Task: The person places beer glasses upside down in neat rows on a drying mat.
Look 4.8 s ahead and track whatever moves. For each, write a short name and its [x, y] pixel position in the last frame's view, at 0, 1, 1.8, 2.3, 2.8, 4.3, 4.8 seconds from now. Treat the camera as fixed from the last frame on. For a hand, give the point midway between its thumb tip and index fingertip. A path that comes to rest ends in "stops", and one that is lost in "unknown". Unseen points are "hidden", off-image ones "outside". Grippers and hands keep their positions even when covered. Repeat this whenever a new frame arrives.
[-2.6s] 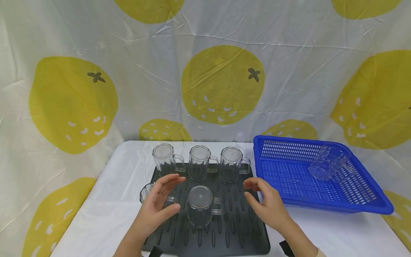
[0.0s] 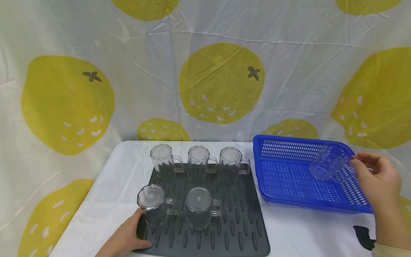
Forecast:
right hand: [363, 157] [364, 167] unknown

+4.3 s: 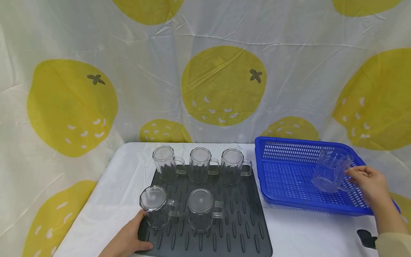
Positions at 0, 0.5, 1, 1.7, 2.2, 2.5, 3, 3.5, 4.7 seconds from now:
clear beer glass with handle: hidden [329, 165] [314, 163] [295, 168] [280, 178] [273, 183] [264, 186] [256, 188] [252, 195]
left hand: [155, 227] [154, 227] [154, 227] [154, 228] [155, 228] [155, 228] [150, 228] [151, 243] [238, 206]

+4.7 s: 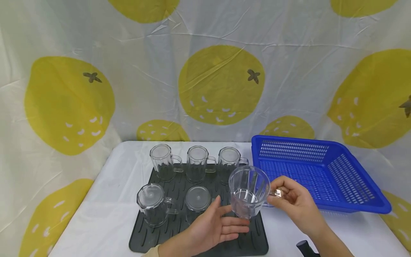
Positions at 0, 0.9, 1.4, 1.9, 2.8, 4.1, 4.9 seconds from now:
clear beer glass with handle: [249, 192] [246, 214] [246, 217] [246, 223] [243, 215] [245, 212] hidden
left hand: [235, 203] [246, 195] [247, 195] [247, 198] [241, 190] [248, 207] unknown
right hand: [274, 197] [274, 223] [274, 231] [277, 238] [274, 231] [264, 206] unknown

